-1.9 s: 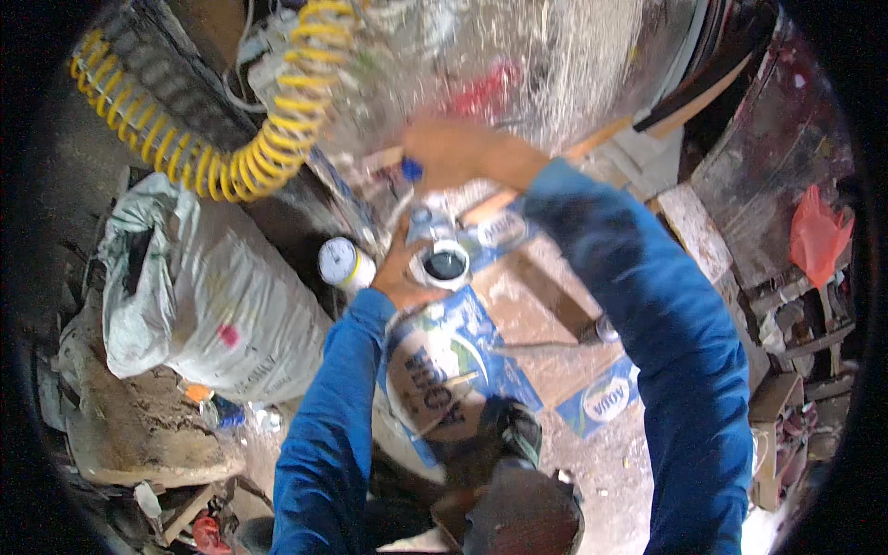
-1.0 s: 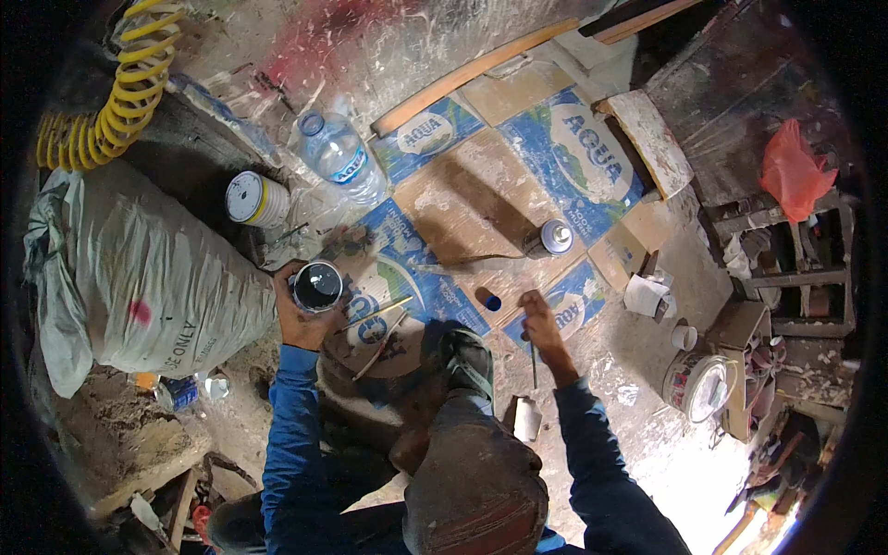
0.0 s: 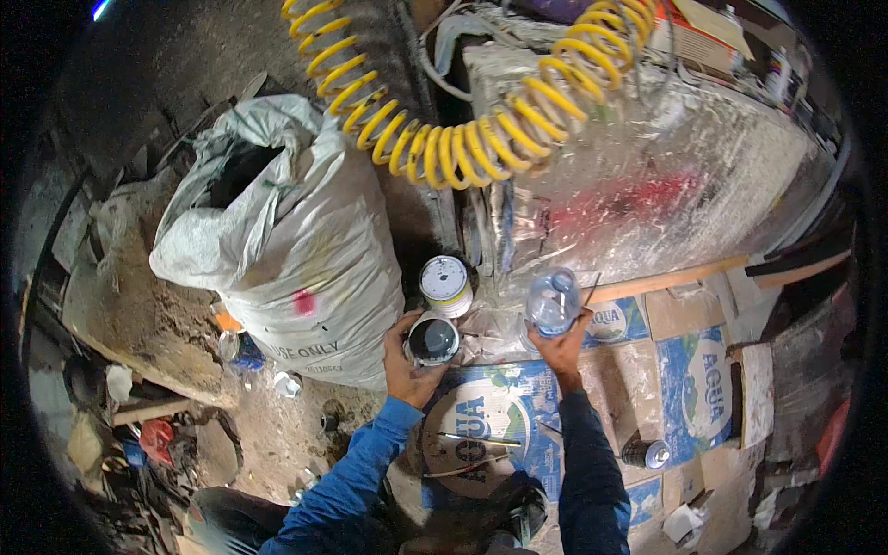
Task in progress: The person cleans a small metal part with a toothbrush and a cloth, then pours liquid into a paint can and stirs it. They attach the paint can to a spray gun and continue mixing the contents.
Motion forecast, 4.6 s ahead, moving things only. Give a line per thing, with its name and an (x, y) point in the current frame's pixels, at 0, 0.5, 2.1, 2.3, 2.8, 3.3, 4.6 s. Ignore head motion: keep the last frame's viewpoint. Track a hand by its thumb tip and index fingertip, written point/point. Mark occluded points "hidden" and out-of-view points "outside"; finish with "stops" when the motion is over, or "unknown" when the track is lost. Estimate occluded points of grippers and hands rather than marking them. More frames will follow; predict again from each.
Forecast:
small white can of dark paint: (433, 341) (508, 366) (601, 430) (602, 430) (600, 428) (597, 427) (592, 426)
clear plastic Aqua bottle: (554, 302) (605, 410) (660, 477) stops
thin stirring stick: (591, 291) (660, 360) (739, 411) stops
left hand: (453, 353)/(415, 317) (509, 389)/(492, 335) (578, 452)/(594, 401) (579, 452)/(593, 401) (576, 453)/(591, 398) (576, 451)/(589, 396) (571, 448)/(581, 394)
right hand: (527, 327)/(570, 303) (601, 460)/(644, 399) (667, 527)/(709, 453) stops

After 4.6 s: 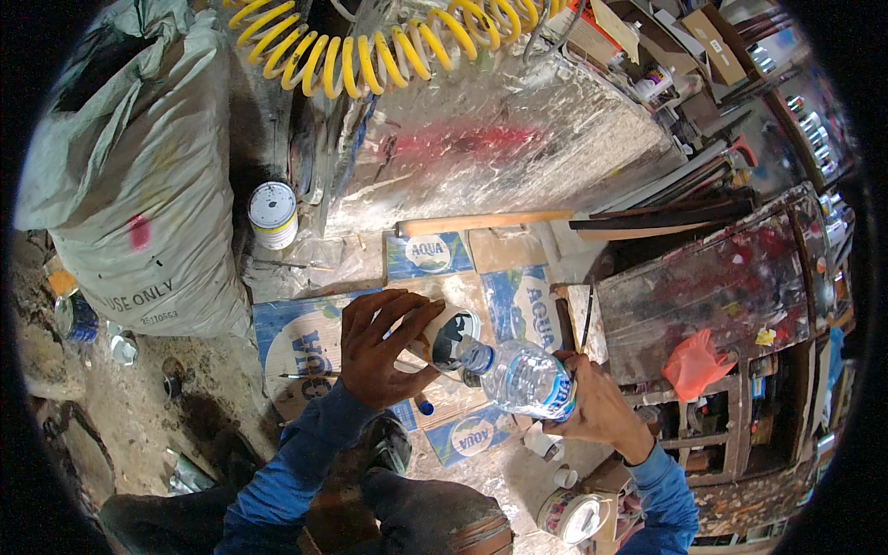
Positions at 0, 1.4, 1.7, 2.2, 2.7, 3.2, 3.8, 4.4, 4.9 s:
small white can of dark paint: (452, 339) (418, 318) (355, 321) (318, 303) (313, 308) (368, 352) (352, 348) stops
clear plastic Aqua bottle: (527, 379) (535, 330) (460, 252) (377, 214) (383, 233) stops
thin stirring stick: (587, 322) hidden hidden (414, 218) (417, 242) (432, 378) (411, 364) stops
left hand: (433, 365)/(439, 306) (411, 349)/(399, 286) (366, 342)/(347, 282) (329, 328)/(304, 276) (325, 328)/(297, 280) (382, 366)/(355, 326) (367, 363)/(336, 328) (362, 360)/(329, 320) (374, 362)/(338, 326)
right hand: (545, 428)/(564, 358) (508, 385)/(548, 329) (425, 273)/(470, 249) (351, 241)/(397, 220) (402, 263)/(425, 238) (423, 393)/(416, 387) (406, 365)/(407, 364) (404, 370)/(401, 357) (396, 365)/(395, 357)

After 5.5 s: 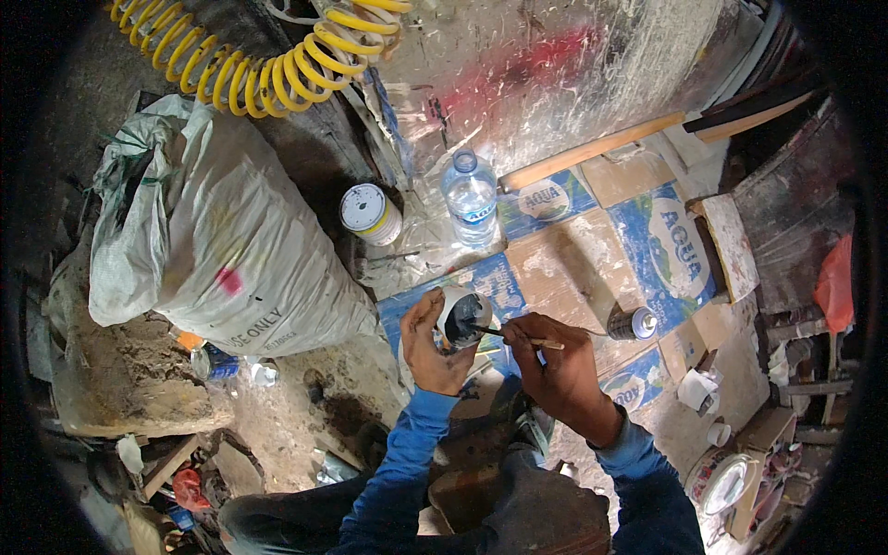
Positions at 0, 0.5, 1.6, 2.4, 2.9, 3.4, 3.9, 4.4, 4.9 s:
small white can of dark paint: (465, 318) (461, 327) (467, 329) (439, 341) (438, 338) (413, 313) (423, 311) (464, 326) (461, 308)
thin stirring stick: (516, 337) (514, 343) (550, 332) (595, 353) (593, 357) (592, 356) (588, 357) (494, 364) (519, 356)
left hand: (475, 333)/(436, 299) (486, 332)/(434, 314) (490, 337)/(449, 315) (465, 358)/(434, 328) (444, 351)/(415, 317) (436, 328)/(398, 297) (448, 320)/(405, 301) (480, 326)/(430, 315) (491, 304)/(437, 305)
right hand: (514, 344)/(509, 330) (502, 351)/(498, 336) (547, 326)/(543, 326) (657, 342)/(628, 348) (648, 347)/(628, 349) (646, 345)/(625, 340) (640, 347)/(616, 348) (491, 367)/(492, 359) (504, 346)/(504, 340)

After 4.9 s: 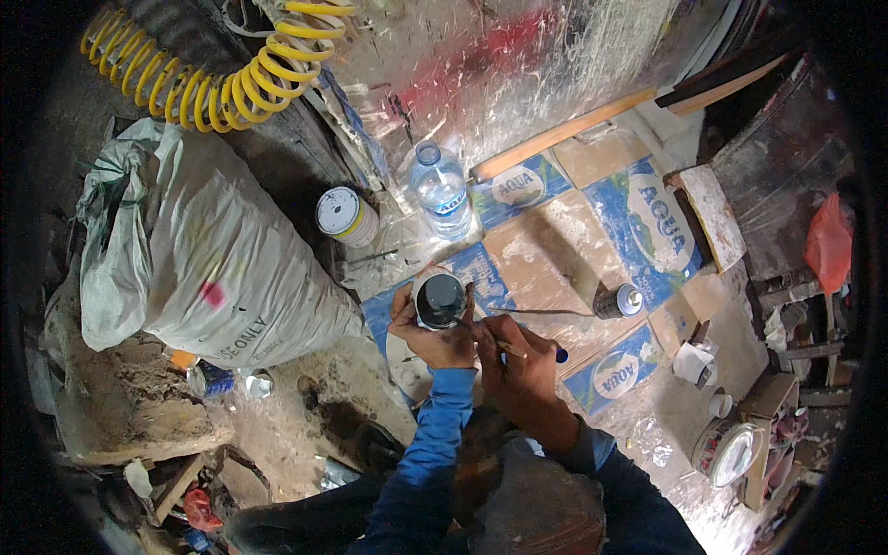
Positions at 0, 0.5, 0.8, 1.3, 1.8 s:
small white can of dark paint: (440, 300) (442, 295) (443, 291) (447, 291) (452, 283)
thin stirring stick: (497, 341) (483, 323) (510, 307) (498, 316) (489, 293)
left hand: (469, 293)/(416, 299) (467, 292)/(414, 295) (467, 298)/(417, 288) (472, 301)/(423, 289) (469, 300)/(421, 261)
right hand: (480, 333)/(480, 327) (479, 338)/(478, 325) (504, 304)/(504, 300) (489, 317)/(489, 307) (489, 306)/(490, 296)

